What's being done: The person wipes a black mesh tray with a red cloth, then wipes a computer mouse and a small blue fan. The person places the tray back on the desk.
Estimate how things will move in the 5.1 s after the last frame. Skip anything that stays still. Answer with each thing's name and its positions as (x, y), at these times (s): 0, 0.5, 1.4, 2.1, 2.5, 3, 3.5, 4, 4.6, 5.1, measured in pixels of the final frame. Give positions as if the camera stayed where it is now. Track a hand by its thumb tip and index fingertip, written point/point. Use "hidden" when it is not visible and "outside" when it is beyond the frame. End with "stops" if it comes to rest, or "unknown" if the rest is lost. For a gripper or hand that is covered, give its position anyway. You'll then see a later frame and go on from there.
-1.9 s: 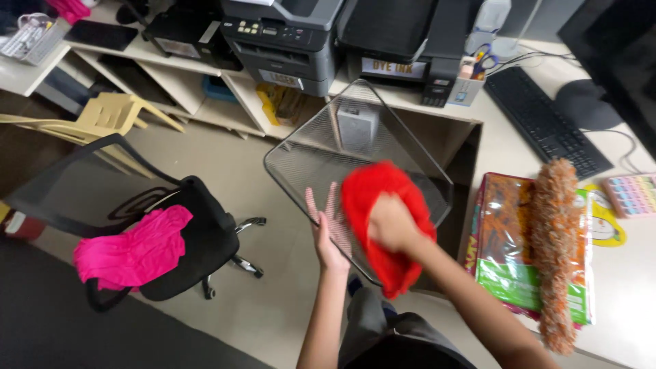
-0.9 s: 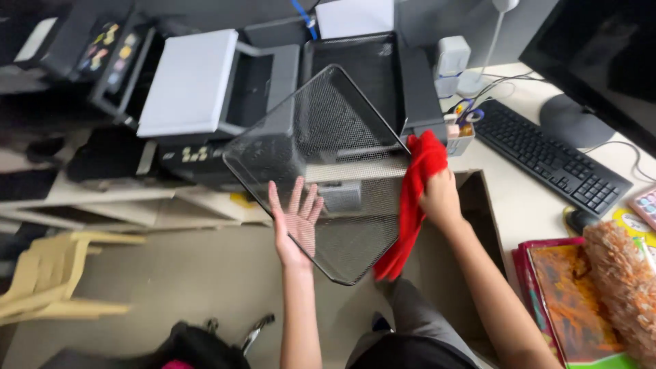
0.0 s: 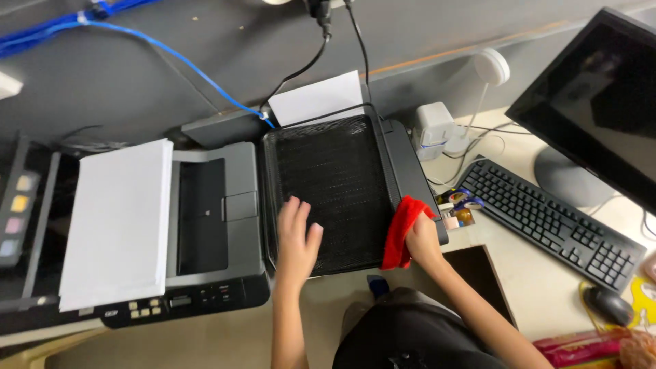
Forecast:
black mesh tray: (330, 192) (323, 182) (299, 159) (299, 159) (299, 159) (299, 159) hidden hidden hidden hidden
red cloth: (403, 231) (396, 236) (388, 347) outside outside outside outside outside outside outside
left hand: (314, 223)/(301, 203) (362, 257)/(355, 209) outside/(376, 348) outside outside outside outside outside outside outside
right hand: (406, 217)/(404, 212) (403, 230)/(406, 222) (382, 367)/(386, 322) outside outside outside outside outside outside outside

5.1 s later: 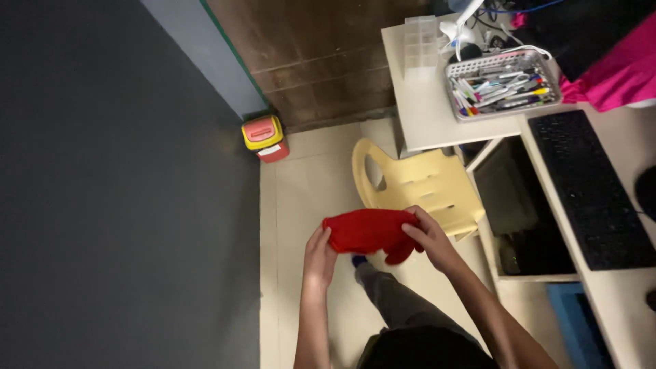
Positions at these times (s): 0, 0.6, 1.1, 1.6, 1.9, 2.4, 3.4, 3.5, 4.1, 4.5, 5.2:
red cloth: (371, 233) (340, 158) (366, 178) (364, 221) (378, 247) (419, 275) (434, 158) (434, 143) (418, 69) (414, 94) (436, 111)
yellow plastic chair: (418, 191) (418, 191) (416, 191) (421, 229) (433, 263) (467, 290) (462, 301) stops
left hand: (326, 227)/(334, 218) (344, 158)/(339, 139) (374, 164)/(370, 156) (376, 205)/(379, 206) (392, 234)/(393, 235) (432, 264)/(432, 266) (431, 130)/(439, 131) (430, 110)/(439, 111) (424, 72)/(427, 72) (425, 61)/(427, 68) (428, 94)/(433, 94)
right hand: (404, 225)/(401, 220) (356, 150)/(351, 146) (385, 209)/(388, 221) (384, 260)/(384, 267) (393, 291)/(393, 297) (427, 302)/(433, 304) (444, 182)/(452, 176) (446, 170)/(455, 163) (431, 88)/(445, 74) (405, 109)/(410, 103) (461, 102)/(459, 102)

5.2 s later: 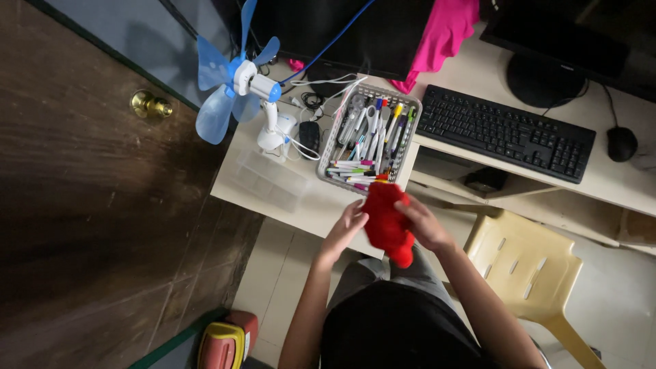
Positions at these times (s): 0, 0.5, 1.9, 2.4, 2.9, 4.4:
red cloth: (387, 221) (382, 199) (353, 147) (376, 162) (372, 219) (441, 276)
black wired computer mouse: (309, 138) (309, 138) hidden (344, 149) (339, 177) (311, 316)
left hand: (364, 214)/(360, 200) (352, 187)/(353, 182) (311, 153)/(337, 140) (358, 158)/(347, 131) (330, 185)/(342, 163) (308, 284)/(347, 240)
right hand: (404, 200)/(394, 191) (389, 195)/(376, 181) (349, 175)/(340, 147) (357, 162)/(356, 141) (333, 227)/(348, 179) (404, 263)/(418, 249)

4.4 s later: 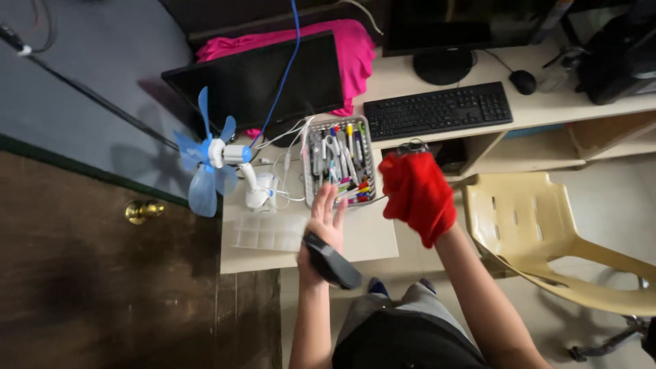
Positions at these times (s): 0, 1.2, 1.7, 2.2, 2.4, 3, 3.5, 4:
red cloth: (417, 195) (484, 222) (557, 212) (567, 238) (563, 229) (558, 231) (577, 228) (565, 228)
black wired computer mouse: (332, 261) (438, 238) (454, 271) (472, 235) (473, 251) (493, 238) (500, 242) (491, 240)
left hand: (318, 240)/(333, 202) (448, 212)/(439, 208) (472, 263)/(474, 260) (455, 200)/(481, 207) (471, 212)/(492, 231) (509, 210)/(508, 208) (519, 214)/(521, 216) (506, 213)/(508, 214)
right hand: (387, 202)/(391, 185) (450, 229)/(447, 203) (512, 209)/(529, 175) (538, 252)/(515, 220) (524, 233)/(529, 205) (516, 235)/(518, 203) (536, 227)/(534, 197) (535, 212)/(534, 209)

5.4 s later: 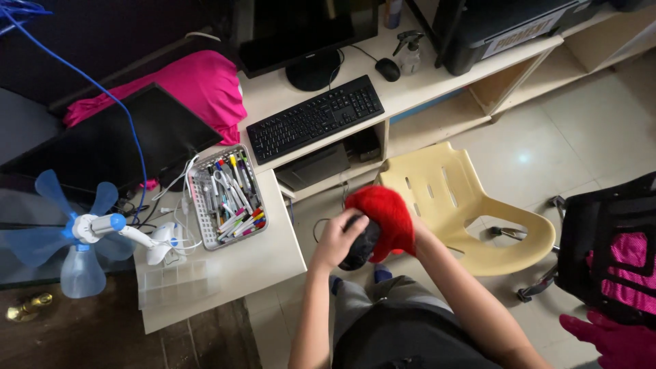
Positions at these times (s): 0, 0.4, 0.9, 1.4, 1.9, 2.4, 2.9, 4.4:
red cloth: (383, 218) (408, 192) (409, 215) (399, 219) (403, 209) (404, 203) (393, 206) (341, 96)
black wired computer mouse: (360, 244) (333, 256) (382, 236) (379, 225) (367, 250) (356, 239) (368, 230) (307, 92)
left hand: (364, 220)/(365, 216) (323, 245)/(337, 245) (384, 215)/(383, 213) (391, 223)/(379, 215) (365, 235)/(370, 236) (363, 215)/(360, 198) (382, 211)/(378, 204) (319, 84)/(319, 83)
right hand: (369, 249)/(349, 204) (376, 202)/(371, 186) (385, 218)/(382, 207) (388, 208)/(385, 201) (401, 187)/(395, 188) (386, 198)/(382, 195) (383, 201)/(383, 192) (339, 80)/(332, 78)

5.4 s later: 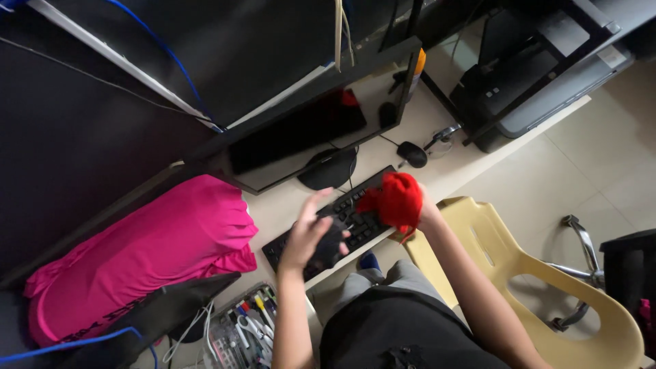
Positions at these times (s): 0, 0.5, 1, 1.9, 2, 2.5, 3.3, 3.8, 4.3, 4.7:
red cloth: (395, 202) (393, 211) (388, 206) (398, 210) (404, 212) (404, 228) (367, 367) outside outside outside
black wired computer mouse: (328, 242) (362, 231) (367, 233) (336, 200) (336, 195) (296, 189) stops
left hand: (320, 217)/(327, 195) (375, 222)/(365, 215) (380, 230)/(368, 229) (340, 189)/(335, 191) (346, 188)/(340, 190) (355, 196)/(352, 187) outside outside outside outside
right hand: (394, 187)/(389, 181) (385, 199)/(380, 192) (389, 182)/(380, 184) (402, 191)/(388, 188) (407, 196)/(393, 189) (393, 221)/(385, 198) (366, 367)/(342, 340) outside outside outside

